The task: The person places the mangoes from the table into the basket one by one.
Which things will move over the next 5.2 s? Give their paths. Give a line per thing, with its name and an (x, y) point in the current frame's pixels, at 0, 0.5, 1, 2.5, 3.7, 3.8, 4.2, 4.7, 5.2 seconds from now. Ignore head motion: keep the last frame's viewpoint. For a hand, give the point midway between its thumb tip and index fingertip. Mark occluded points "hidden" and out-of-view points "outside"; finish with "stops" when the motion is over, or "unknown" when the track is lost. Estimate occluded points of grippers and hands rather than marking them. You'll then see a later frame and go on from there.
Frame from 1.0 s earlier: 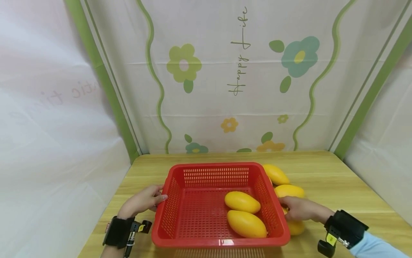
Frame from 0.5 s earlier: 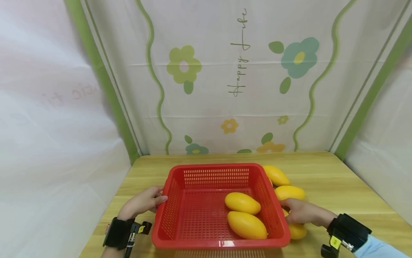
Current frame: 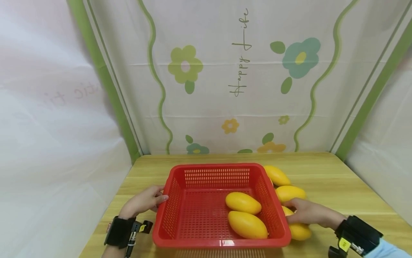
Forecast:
yellow mango: hidden (298, 223) (300, 219) (304, 211) (300, 206) (299, 206) (295, 205) (288, 202) (281, 198)

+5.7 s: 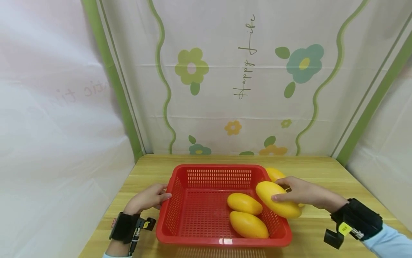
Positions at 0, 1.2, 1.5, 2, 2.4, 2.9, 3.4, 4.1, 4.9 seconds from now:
yellow mango: (278, 200) (264, 193) (260, 191) (255, 188) (251, 185) (247, 181) (244, 182) (242, 186) (242, 190)
right hand: (274, 195) (259, 191) (255, 190) (250, 187) (245, 184) (242, 180) (240, 181) (238, 188) (244, 185)

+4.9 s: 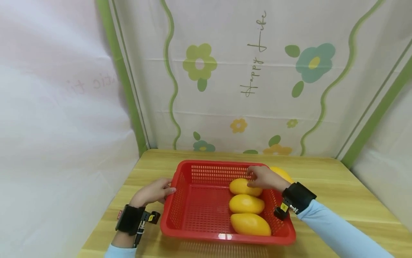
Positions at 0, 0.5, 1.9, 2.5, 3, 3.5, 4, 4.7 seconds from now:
yellow mango: (299, 196) (299, 196) (299, 196) (306, 202) (310, 204) (312, 206) (313, 207) (316, 207)
right hand: (248, 183) (259, 180) (294, 191) (293, 198) (293, 202) (293, 205) (298, 200) (299, 201)

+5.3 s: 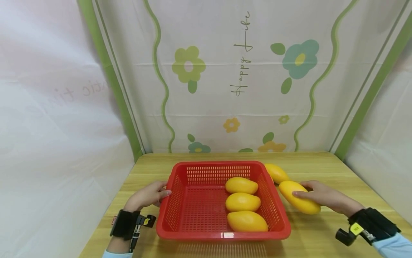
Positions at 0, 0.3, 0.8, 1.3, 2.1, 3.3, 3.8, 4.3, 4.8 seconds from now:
yellow mango: (299, 197) (300, 196) (301, 195) (297, 193) (282, 191) (256, 190) (247, 190) (237, 190) (226, 192)
right hand: (295, 193) (296, 193) (296, 190) (292, 189) (278, 188) (251, 188) (241, 187) (231, 189) (221, 190)

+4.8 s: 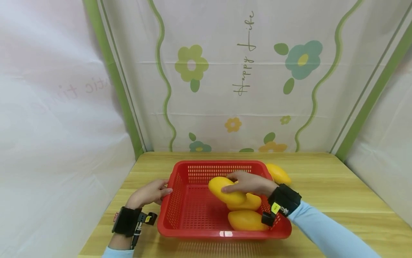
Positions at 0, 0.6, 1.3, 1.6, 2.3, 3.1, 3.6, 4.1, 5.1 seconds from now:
yellow mango: (227, 191) (219, 196) (212, 206) (210, 211) (211, 221) stops
right hand: (223, 190) (214, 194) (207, 203) (205, 208) (207, 219) (212, 212) (228, 197) (250, 176) (270, 164)

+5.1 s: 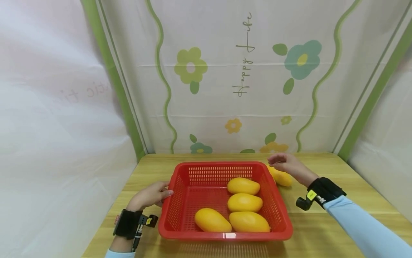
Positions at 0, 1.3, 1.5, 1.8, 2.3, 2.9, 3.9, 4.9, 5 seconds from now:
yellow mango: hidden hidden hidden hidden (279, 188) (283, 187) (287, 183) (273, 181) (271, 181)

